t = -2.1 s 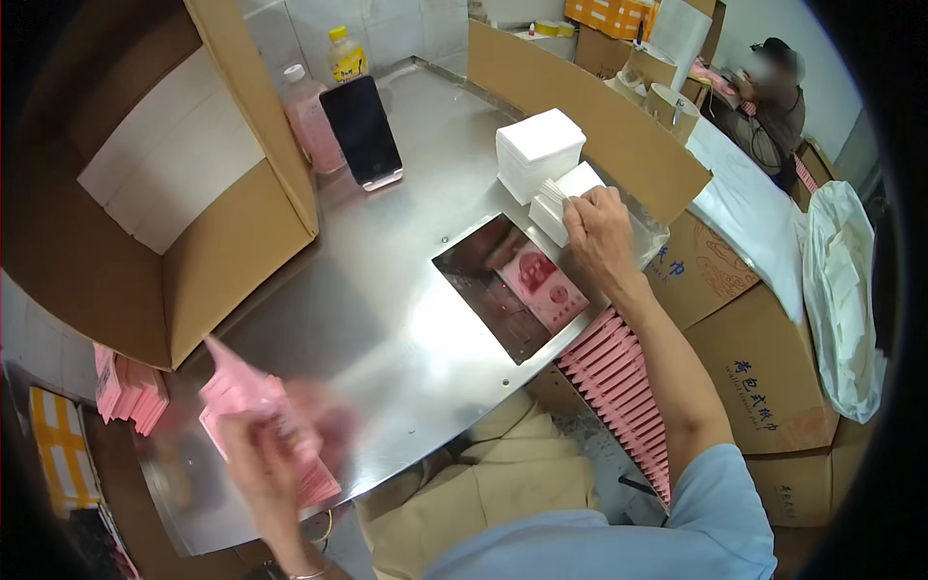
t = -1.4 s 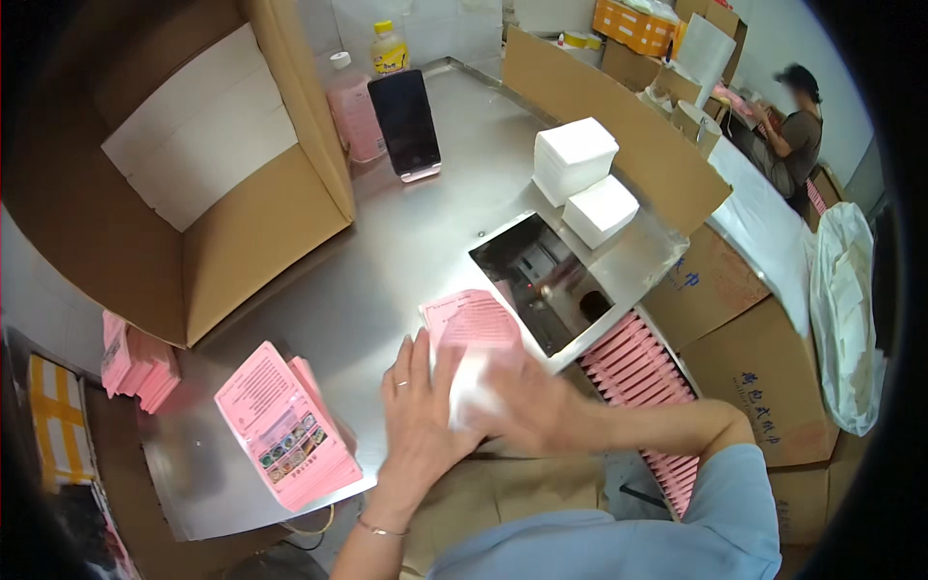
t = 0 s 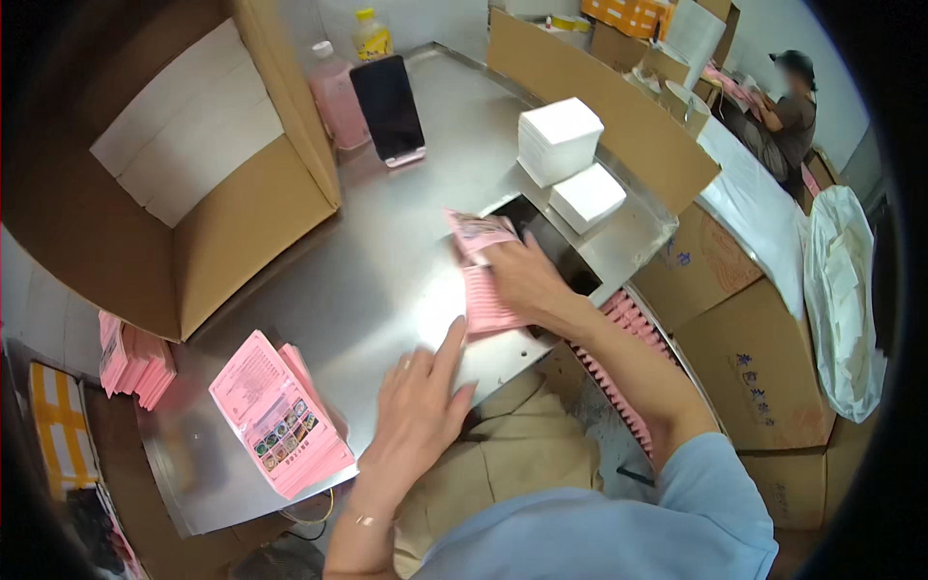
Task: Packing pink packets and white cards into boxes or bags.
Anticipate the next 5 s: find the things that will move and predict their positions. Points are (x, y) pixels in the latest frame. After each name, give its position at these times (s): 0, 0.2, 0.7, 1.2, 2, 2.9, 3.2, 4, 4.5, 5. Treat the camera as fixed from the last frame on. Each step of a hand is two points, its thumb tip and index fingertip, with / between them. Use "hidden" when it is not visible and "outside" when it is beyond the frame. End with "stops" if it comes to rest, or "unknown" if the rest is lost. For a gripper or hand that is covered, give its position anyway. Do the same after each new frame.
pink printed tissue sleeve: (489, 273) (510, 276) (556, 268) hidden hidden hidden hidden hidden hidden hidden
pink printed tissue sleeve: (271, 410) (271, 410) (412, 349) (478, 338) (485, 347) (477, 322) (469, 321) (557, 262) hidden hidden
pink printed tissue sleeve: hidden hidden (273, 411) (273, 411) (273, 411) (273, 411) (273, 411) (271, 387) (463, 328) (469, 324)
small bunch of white tissues: hidden hidden (587, 184) (585, 187) (482, 303) hidden hidden hidden hidden hidden
small bunch of white tissues: hidden hidden hidden hidden hidden (592, 190) (474, 378) hidden hidden hidden
small bunch of white tissues: hidden hidden hidden hidden hidden hidden hidden (594, 191) (466, 400) hidden
left hand: (459, 385)/(455, 320) (384, 431)/(385, 412) (421, 379)/(419, 367) (480, 376)/(477, 363) (476, 391)/(465, 355) (479, 361)/(457, 330) (461, 386)/(445, 313) (251, 421)/(253, 406) (458, 385)/(443, 334) (481, 360)/(457, 313)
right hand: (496, 270)/(483, 258) (538, 297)/(537, 281) (590, 202)/(586, 192) (586, 214)/(581, 190) (510, 332)/(491, 308) (589, 212)/(585, 195) (488, 420)/(466, 403) (581, 213)/(588, 210) (484, 423)/(462, 402) (574, 236)/(591, 212)

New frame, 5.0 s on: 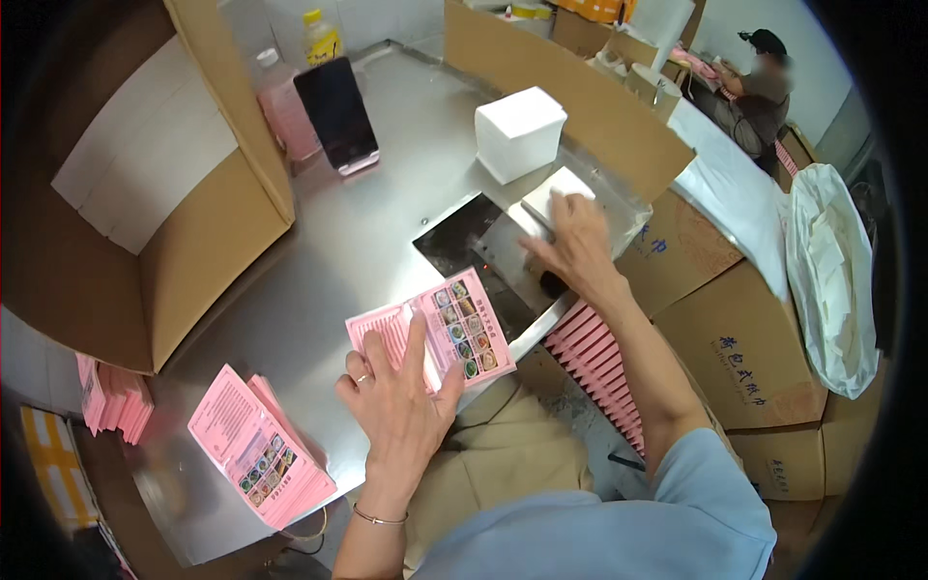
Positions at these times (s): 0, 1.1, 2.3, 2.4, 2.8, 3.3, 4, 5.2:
pink printed tissue sleeve: (432, 336) (444, 345) (482, 291) (509, 271) (509, 271) hidden hidden hidden
pink printed tissue sleeve: (254, 444) (254, 444) (254, 444) (249, 431) (319, 389) (399, 339) (438, 347) (437, 330)
small bunch of white tissues: hidden hidden hidden hidden hidden (553, 151) (459, 250) hidden
tall stack of white tissues: (519, 132) (519, 132) (519, 132) (499, 135) (529, 168) (545, 183) stops
left hand: (448, 372)/(419, 327) (461, 373)/(421, 358) (337, 438)/(338, 419) (255, 464)/(238, 443) (256, 447)/(248, 440) (398, 377)/(380, 373) (442, 387)/(425, 358) (443, 388)/(425, 334)
right hand: (536, 234)/(553, 208) (499, 133)/(515, 132) (483, 254)/(483, 242) (496, 160)/(508, 126) (504, 220)/(520, 168) (543, 178)/(548, 183) (507, 290)/(484, 264) (488, 342)/(462, 317)

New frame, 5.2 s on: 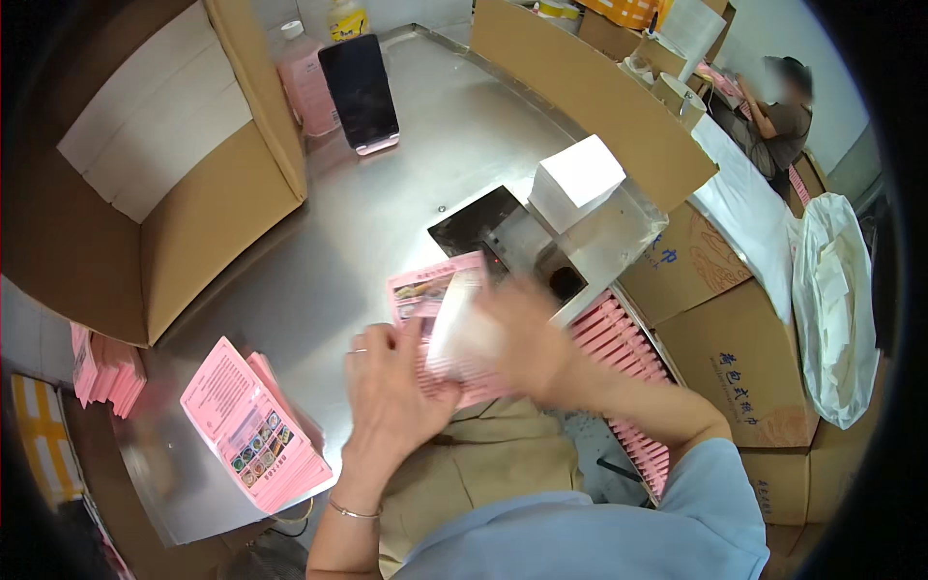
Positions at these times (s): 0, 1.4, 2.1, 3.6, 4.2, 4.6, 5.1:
pink printed tissue sleeve: (248, 422) (432, 331) (385, 298) (464, 263) (505, 279) hidden hidden
clear plastic bag: hidden hidden hidden hidden (719, 180) (753, 192) (285, 330)
left hand: (447, 381)/(433, 324) (427, 367)/(423, 352) (468, 377)/(418, 311) (298, 419)/(260, 384) (205, 438)/(171, 404) (197, 436)/(164, 406) (170, 416)/(216, 362)
right hand: (497, 337)/(473, 310) (563, 182)/(567, 168) (405, 348)/(404, 339) (523, 281)/(516, 274) (703, 181)/(710, 183) (766, 183)/(767, 179) (260, 417)/(258, 413)

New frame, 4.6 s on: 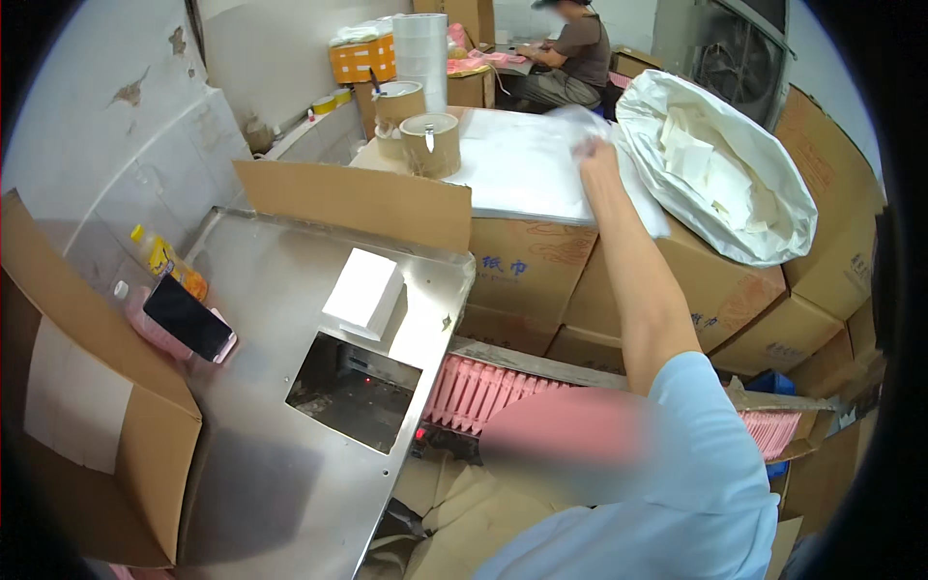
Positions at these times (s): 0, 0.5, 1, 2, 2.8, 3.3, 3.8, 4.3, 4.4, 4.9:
clear plastic bag: (558, 145) (239, 521) (229, 562) (216, 498) (184, 433) (220, 485) (234, 483) stops
left hand: outside outside/(218, 560) outside (248, 502)/(241, 502) (228, 575)/(189, 558) (246, 579)/(241, 562) outside (531, 510)/(547, 498) (553, 500)/(568, 489) (659, 464)/(677, 429)
right hand: (562, 128)/(562, 123) outside (264, 507)/(241, 500) (290, 477)/(274, 463) (310, 337)/(300, 322) (286, 400)/(290, 396) (507, 391)/(494, 374) (693, 428)/(725, 419) (691, 428)/(725, 419) (682, 427)/(724, 414)

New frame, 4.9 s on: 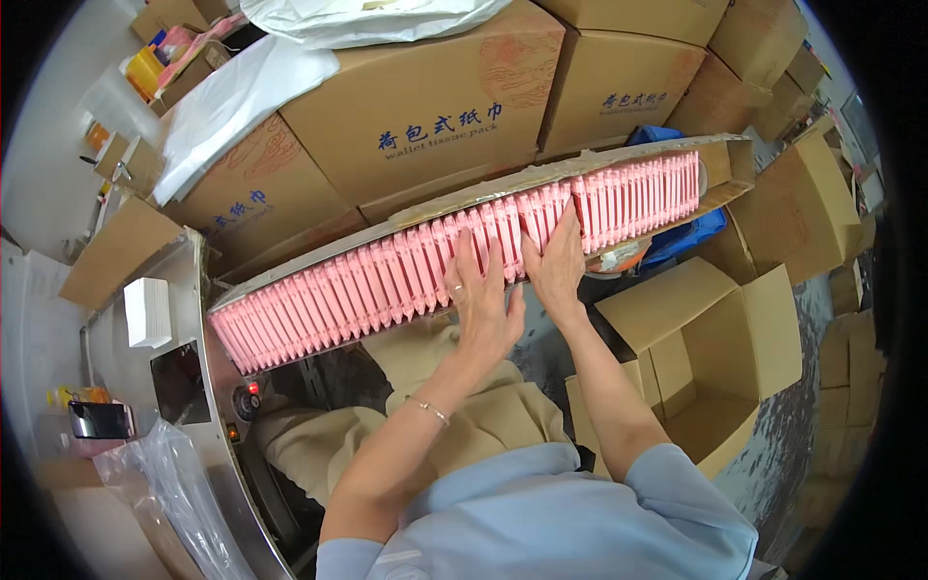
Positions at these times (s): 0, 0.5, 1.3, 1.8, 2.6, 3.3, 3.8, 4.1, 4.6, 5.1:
clear plastic bag: (174, 500) (174, 500) (174, 500) (174, 500) (174, 500) (174, 500) (174, 500) (167, 533) (166, 542) (182, 526)
row of pink tissue packets: (442, 261) (450, 258) (432, 265) (441, 262) (448, 264) (250, 519) (213, 540) (207, 541) (203, 545) (188, 530)
left hand: (510, 292)/(494, 245) (492, 284)/(422, 253) (430, 299)/(408, 271) (358, 312)/(308, 307) (381, 304)/(321, 283) (289, 575)/outside outside outside outside outside
right hand: (527, 237)/(574, 199) (529, 234)/(576, 198) (533, 232)/(576, 199) (537, 232)/(581, 198) (510, 247)/(552, 193) (311, 448)/(287, 341) (188, 488)/(192, 449) (173, 477)/(157, 407) (181, 460)/(163, 431) (176, 446)/(184, 435)

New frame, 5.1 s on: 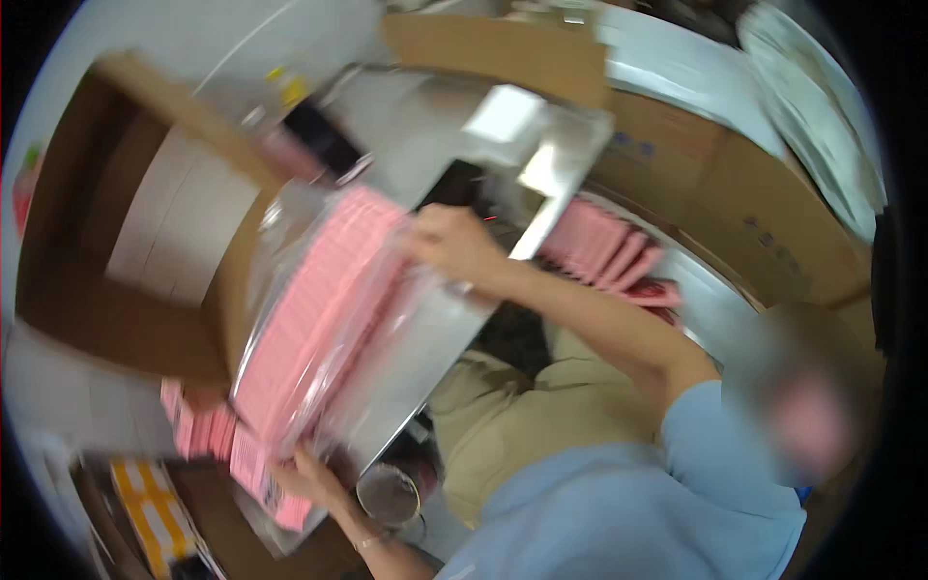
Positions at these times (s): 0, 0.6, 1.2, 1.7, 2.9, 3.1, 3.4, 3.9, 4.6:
clear plastic bag: (319, 312) (357, 323) stops
row of pink tissue packets: (319, 319) (346, 317) stops
row of pink tissue packets: hidden (768, 420) (720, 360) (668, 311) (673, 314) (673, 311) (669, 306) (682, 327) (684, 335)
grey round stopper roll: hidden (843, 441) (812, 395) (798, 375) stops
left hand: (290, 441)/(290, 445) (631, 408)/(651, 400) (675, 363)/(683, 312) (677, 377)/(698, 346) (671, 328)/(671, 296) (663, 316)/(663, 285) (614, 276)/(572, 238) (646, 305)/(616, 250) (651, 311)/(629, 262)
right hand: (408, 250)/(422, 248) (836, 426)/(844, 424) (794, 388)/(806, 386) (726, 358)/(777, 357) (732, 358)/(780, 360) (733, 357)/(779, 357) (735, 361)/(780, 363) (746, 373)/(781, 375) (742, 363)/(772, 349)

